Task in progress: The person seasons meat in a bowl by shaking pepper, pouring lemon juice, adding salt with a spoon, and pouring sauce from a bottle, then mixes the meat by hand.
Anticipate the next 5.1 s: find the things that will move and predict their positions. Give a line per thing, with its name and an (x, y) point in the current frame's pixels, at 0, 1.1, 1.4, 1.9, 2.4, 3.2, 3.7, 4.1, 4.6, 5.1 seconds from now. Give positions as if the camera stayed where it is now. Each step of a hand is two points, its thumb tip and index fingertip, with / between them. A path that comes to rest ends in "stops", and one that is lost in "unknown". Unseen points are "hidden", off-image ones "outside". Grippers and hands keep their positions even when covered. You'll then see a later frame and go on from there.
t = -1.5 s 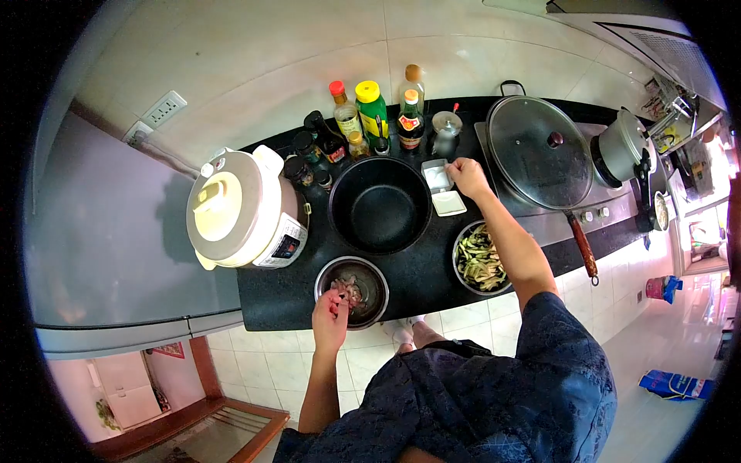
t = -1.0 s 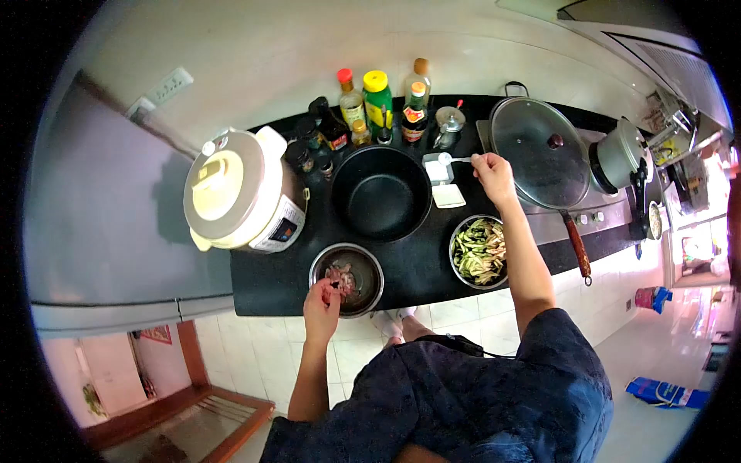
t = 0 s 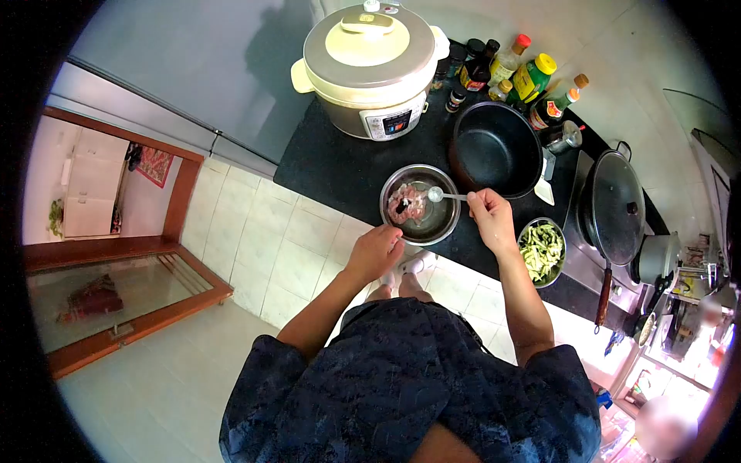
small white spoon: (447, 196) (468, 187) (455, 198) (559, 167) hidden hidden hidden hidden hidden hidden
clear bottle with orange label: (563, 89) (563, 89) (563, 89) (563, 89) (563, 89) (563, 89) (563, 89) (568, 87) (658, 139) (538, 278)
orange-brown bottle cap: (581, 80) (581, 80) (581, 80) (581, 80) (581, 80) (581, 80) (581, 80) (589, 80) (714, 165) (604, 293)
left hand: (403, 243)/(399, 234) (408, 234)/(404, 226) (413, 232)/(409, 225) (414, 226)/(411, 221) (418, 223)/(415, 217) (417, 217)/(414, 213) (422, 217)/(419, 212) (410, 221)/(407, 216) (426, 211)/(423, 206) (404, 238)/(405, 229)
right hand: (470, 193)/(472, 208) (495, 188)/(496, 202) (475, 195)/(479, 206) (574, 169)/(574, 175) (550, 209)/(564, 177) (555, 184)/(566, 182) (581, 95)/(588, 98) (582, 75)/(589, 82) (710, 154)/(711, 151) (600, 287)/(606, 276)

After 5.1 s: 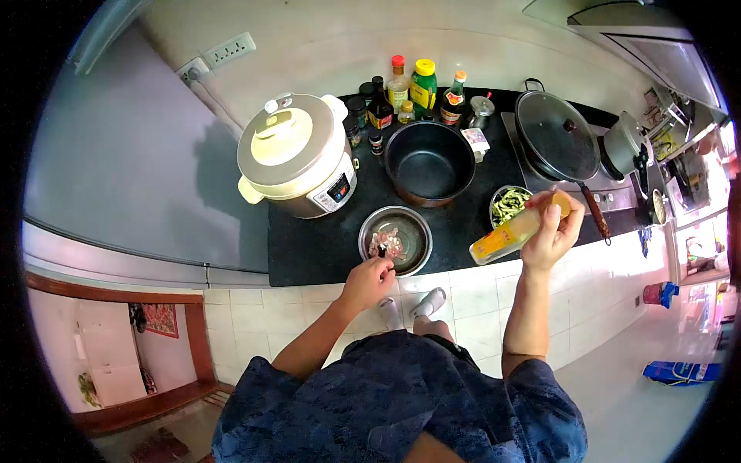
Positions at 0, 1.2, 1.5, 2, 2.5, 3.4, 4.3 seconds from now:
clear bottle with orange label: (509, 235) (471, 229) (472, 231) (472, 231) (467, 228) (422, 260) (418, 259)
orange-brown bottle cap: (560, 205) (491, 215) (518, 232) (478, 255) hidden hidden hidden
right hand: (552, 203)/(554, 193) (485, 216)/(493, 203) (508, 229)/(525, 225) (470, 255)/(489, 242) (451, 234)/(478, 217) (434, 279)/(443, 256) (431, 278)/(442, 255)

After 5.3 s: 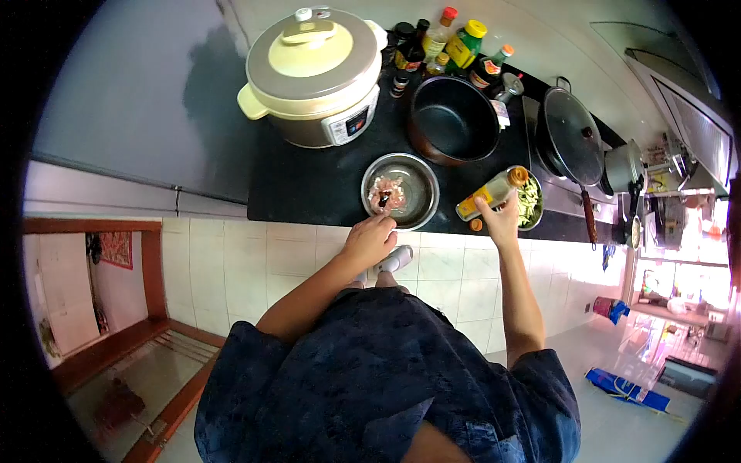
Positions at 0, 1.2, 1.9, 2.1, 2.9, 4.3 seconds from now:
orange-brown bottle cap: (476, 225) (477, 223) (528, 184) (529, 176) (524, 173) (520, 172)
right hand: (478, 199)/(494, 187) (471, 228)/(483, 225) (525, 188)/(535, 190) (526, 180)/(535, 174) (519, 174)/(530, 164) (517, 175)/(523, 161)

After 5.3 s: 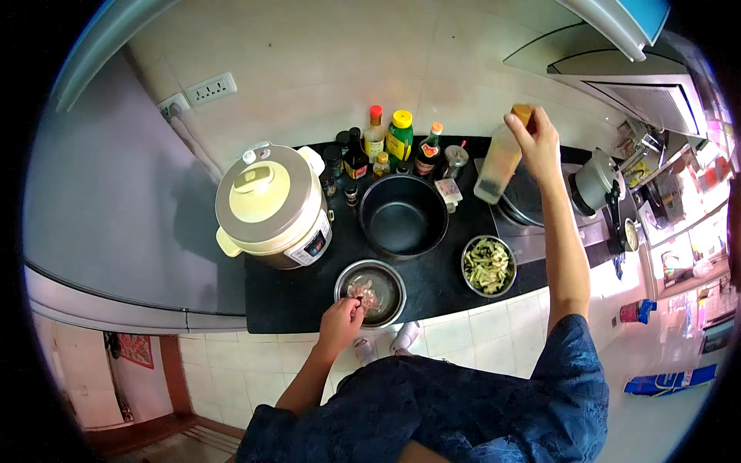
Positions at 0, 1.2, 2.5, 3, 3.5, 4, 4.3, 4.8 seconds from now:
steel meat bowl: (370, 293) (370, 293) (397, 315) (503, 359) (559, 379) (592, 362) (610, 341) (627, 322)
raw meat slices: (362, 293) (362, 293) (392, 307) (494, 356) (546, 378) (582, 351) (599, 335) (611, 320)
clear bottle with orange label: (500, 160) (431, 125) stops
orange-brown bottle cap: (522, 113) (442, 108) hidden (439, 108) stops
left hand: (362, 310)/(359, 306) (364, 307)/(360, 306) (398, 324)/(395, 309) (496, 369)/(500, 362) (551, 387)/(556, 379) (577, 362)/(585, 357) (596, 339)/(600, 335) (616, 319)/(618, 314)
right hand: (508, 117)/(519, 112) (432, 111)/(439, 103) (428, 322)/(434, 325) (523, 368)/(523, 370) (567, 390)/(565, 391) (596, 374)/(594, 378) (614, 354)/(611, 359) (631, 334)/(628, 337)

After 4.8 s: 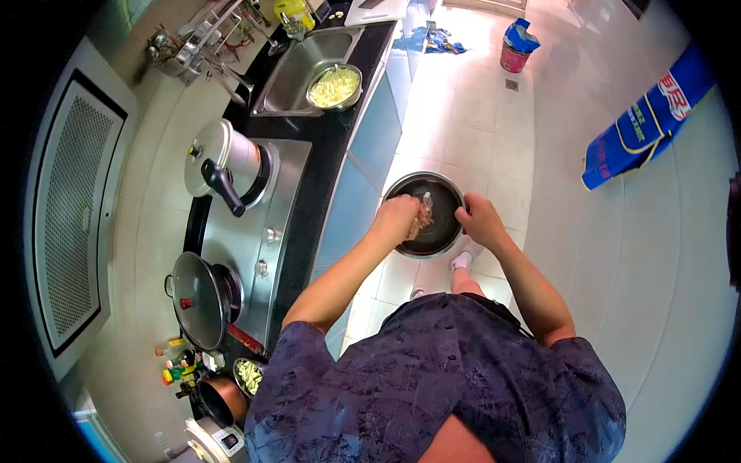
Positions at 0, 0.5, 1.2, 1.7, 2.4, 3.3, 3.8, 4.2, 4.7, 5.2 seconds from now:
steel meat bowl: (424, 214) (474, 120) (455, 37) (462, 17) (448, 17) (448, 15) (446, 8) (422, 3) outside (368, 0)
raw meat slices: (421, 215) (466, 127) (464, 57) (458, 55) (451, 36) (451, 30) (450, 26) (431, 22) (390, 14) (367, 10)
left hand: (409, 227)/(412, 207) (452, 141)/(452, 133) (456, 60)/(457, 57) (452, 52)/(453, 47) (440, 37)/(441, 33) (452, 37)/(448, 30) (439, 27)/(438, 22) (428, 24)/(426, 21) (384, 18)/(381, 19) (384, 15)/(381, 10)
right hand: (460, 208)/(464, 214) (500, 124)/(503, 129) (480, 46)/(486, 52) (483, 27)/(487, 32) (471, 25)/(476, 29) (468, 22)/(473, 27) (463, 14)/(468, 18) (438, 5)/(443, 8) outside (384, 0)/(389, 1)

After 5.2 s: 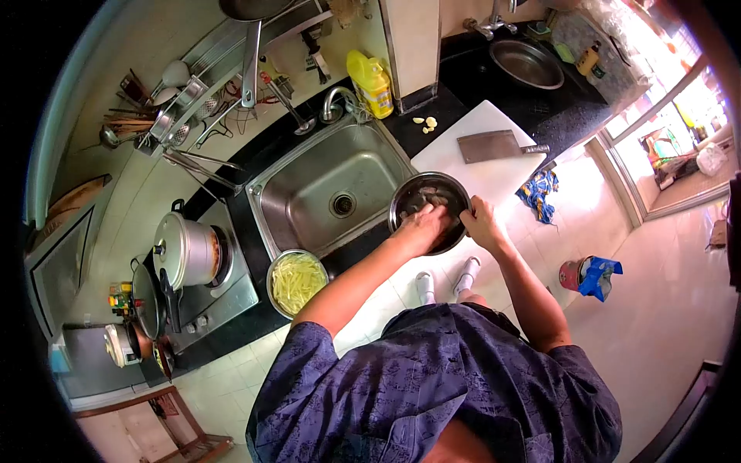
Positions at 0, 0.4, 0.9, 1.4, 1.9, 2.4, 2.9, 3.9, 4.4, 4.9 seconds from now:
steel meat bowl: (430, 213) (434, 205) (450, 194) (442, 193) (423, 201) (420, 209) stops
raw meat slices: (428, 205) (442, 210) (445, 198) (441, 198) (430, 202) (422, 214) (422, 212) (411, 200) (419, 209) (429, 208)
left hand: (439, 234)/(448, 218) (437, 209)/(438, 190) (428, 207)/(428, 196) (434, 208)/(438, 197) (425, 198)/(426, 182) (406, 203)/(407, 200) (410, 216)/(413, 201) (442, 214)/(444, 203) (409, 204)/(404, 199) (421, 210)/(423, 200)
right hand: (465, 212)/(471, 214) (470, 201)/(475, 205) (481, 186)/(486, 189) (472, 181)/(478, 182) (455, 187)/(460, 186) (452, 194)/(458, 195) stops

